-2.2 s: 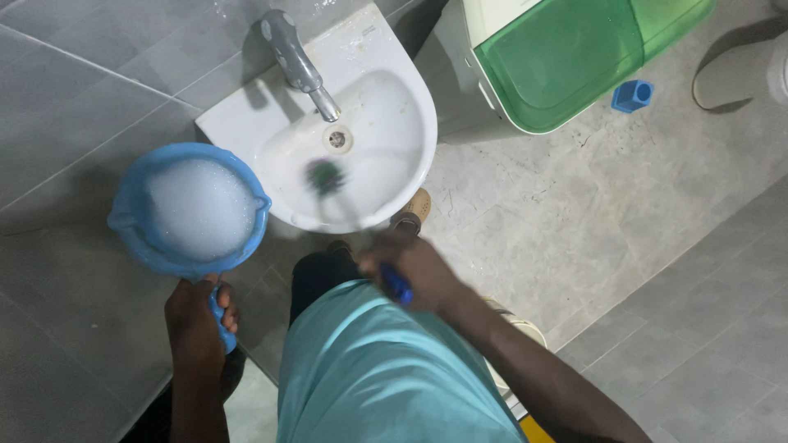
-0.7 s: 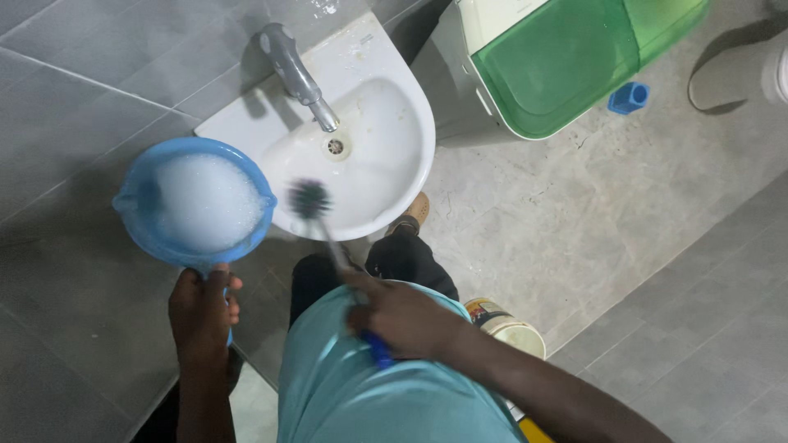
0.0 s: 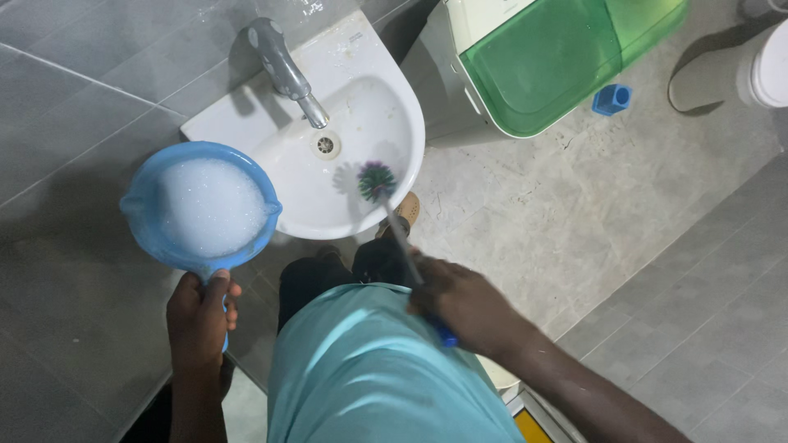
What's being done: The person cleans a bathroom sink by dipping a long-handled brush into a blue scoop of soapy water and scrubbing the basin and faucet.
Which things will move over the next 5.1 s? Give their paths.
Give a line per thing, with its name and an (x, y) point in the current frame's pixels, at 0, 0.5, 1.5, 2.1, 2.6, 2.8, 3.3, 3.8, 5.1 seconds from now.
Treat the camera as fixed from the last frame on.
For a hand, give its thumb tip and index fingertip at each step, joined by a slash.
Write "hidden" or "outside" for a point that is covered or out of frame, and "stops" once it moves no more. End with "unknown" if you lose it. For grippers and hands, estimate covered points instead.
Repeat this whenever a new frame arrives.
blue plastic scoop: (201, 209) (288, 186) (289, 206) (229, 226) (208, 225) (208, 224) (222, 204) (224, 188) (196, 190)
long-handled scrub brush: (406, 251) (402, 227) (388, 237) (424, 210) (376, 235) (377, 195) (377, 225) (364, 224) (348, 199)
left hand: (225, 271)/(229, 280) (286, 250)/(281, 257) (295, 269)/(293, 272) (248, 284)/(250, 293) (226, 280)/(235, 285) (222, 277)/(231, 284) (223, 261)/(229, 272) (219, 246)/(224, 258) (193, 240)/(208, 257)
right hand: (412, 317)/(413, 302) (402, 289)/(402, 274) (402, 275)/(401, 268) (435, 254)/(429, 249) (400, 270)/(395, 255) (379, 240)/(378, 231) (388, 255)/(383, 247) (394, 250)/(386, 252) (367, 225)/(362, 215)

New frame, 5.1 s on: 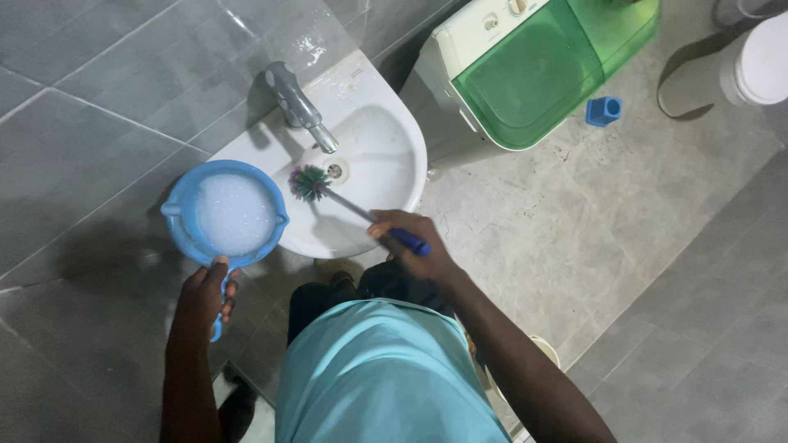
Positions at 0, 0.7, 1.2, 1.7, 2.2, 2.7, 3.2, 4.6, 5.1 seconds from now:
blue plastic scoop: (225, 217) (222, 220) (222, 247) (235, 218) (245, 198) (203, 231) (211, 236) (203, 231) (199, 229)
long-handled scrub brush: (362, 213) (393, 160) (400, 187) (362, 196) (349, 205) (348, 191) (331, 216) (351, 182) (339, 195)
left hand: (224, 262)/(237, 277) (221, 264)/(232, 282) (229, 300)/(235, 306) (254, 274)/(257, 268) (261, 247)/(268, 247) (221, 289)/(231, 282) (229, 294)/(234, 283) stops
right hand: (381, 235)/(376, 227) (425, 178)/(417, 167) (429, 198)/(415, 201) (374, 208)/(363, 207) (361, 211)/(349, 214) (348, 205)/(339, 205) (339, 229)/(332, 225) (354, 204)/(342, 192) (340, 206)/(334, 200)

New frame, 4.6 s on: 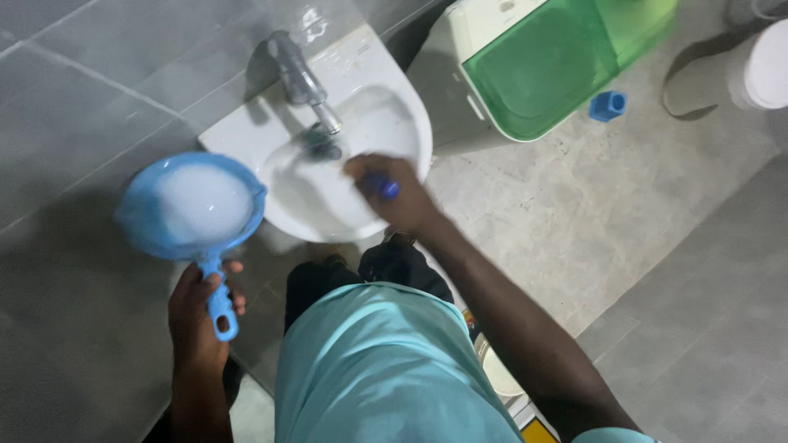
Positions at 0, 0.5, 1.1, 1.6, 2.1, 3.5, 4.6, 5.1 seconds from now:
blue plastic scoop: (193, 209) (189, 206) (207, 202) (228, 197) (224, 192) (229, 192) (228, 191) (212, 198)
long-handled scrub brush: (352, 166) (340, 179) (384, 147) (354, 198) (380, 236) (353, 222) (360, 204) (335, 226)
left hand: (214, 277)/(220, 261) (216, 279)/(223, 261) (224, 273)/(232, 255) (235, 271)/(244, 251) (230, 264)/(241, 255) (228, 244)/(245, 265) (226, 244)/(243, 265) (218, 254)/(241, 270)
right hand: (354, 189)/(343, 175) (340, 190)/(335, 184) (376, 160)/(371, 150) (362, 221)/(355, 210) (409, 250)/(379, 246) (382, 244)/(377, 231) (384, 236)/(376, 212) (363, 242)/(357, 220)

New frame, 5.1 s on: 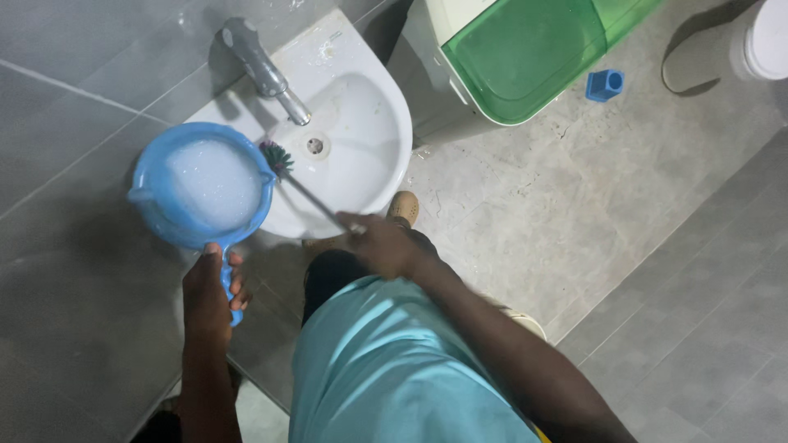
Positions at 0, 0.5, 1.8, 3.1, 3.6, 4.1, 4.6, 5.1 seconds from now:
blue plastic scoop: (203, 188) (194, 182) (178, 177) (196, 197) (198, 189) (180, 186) (212, 198) (216, 206)
long-handled scrub brush: (330, 214) (330, 202) (360, 191) (408, 192) (365, 225) (334, 242) (393, 215) (403, 165)
left hand: (212, 246)/(236, 261) (206, 247)/(230, 260) (195, 243)/(222, 262) (207, 249)/(230, 267) (210, 248)/(233, 265) (202, 243)/(223, 261) (225, 258)/(242, 273) (232, 267)/(248, 279)
right hand: (359, 230)/(352, 208) (363, 234)/(352, 211) (369, 210)/(361, 198) (428, 244)/(422, 219) (398, 262)/(386, 241) (393, 273)/(377, 253) (425, 247)/(410, 224) (437, 205)/(432, 186)

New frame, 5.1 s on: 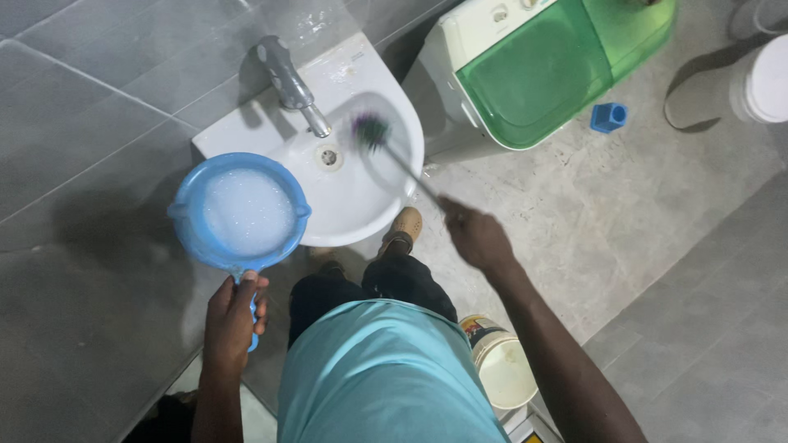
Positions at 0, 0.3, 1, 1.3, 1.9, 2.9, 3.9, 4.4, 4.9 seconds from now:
blue plastic scoop: (240, 214) (232, 219) (161, 180) (148, 115) (182, 60) (174, 89) (214, 180) (216, 177) (210, 188)
long-handled scrub brush: (416, 178) (416, 192) (381, 159) (363, 160) (351, 142) (342, 115) (360, 135) (366, 132) (370, 156)
left hand: (253, 272)/(267, 285) (247, 280)/(261, 288) (213, 287)/(215, 254) (212, 248)/(216, 214) (277, 180)/(273, 159) (266, 167)/(256, 149) (245, 231)/(250, 238) (245, 230)/(251, 239) (240, 241)/(247, 246)
right hand: (448, 217)/(443, 199) (437, 243)/(433, 221) (432, 241)/(427, 201) (418, 242)/(409, 195) (402, 233)/(391, 175) (406, 214)/(388, 138) (426, 211)/(405, 159) (418, 214)/(408, 163) (413, 228)/(410, 193)

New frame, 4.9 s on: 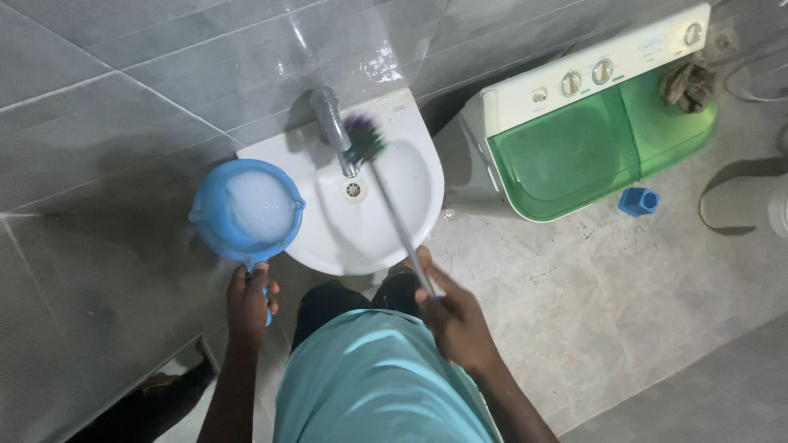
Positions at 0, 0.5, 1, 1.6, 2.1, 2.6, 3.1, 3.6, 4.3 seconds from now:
long-handled scrub brush: (395, 215) (388, 235) (404, 233) (387, 185) (380, 180) (380, 178) (441, 183) (408, 176) (418, 175)
right hand: (422, 292)/(427, 255) (414, 303)/(417, 262) (435, 304)/(439, 268) (405, 239)/(401, 213) (398, 237)/(397, 211) (402, 242)/(404, 212) (444, 235)/(450, 212) (424, 230)/(426, 204) (429, 227)/(432, 204)

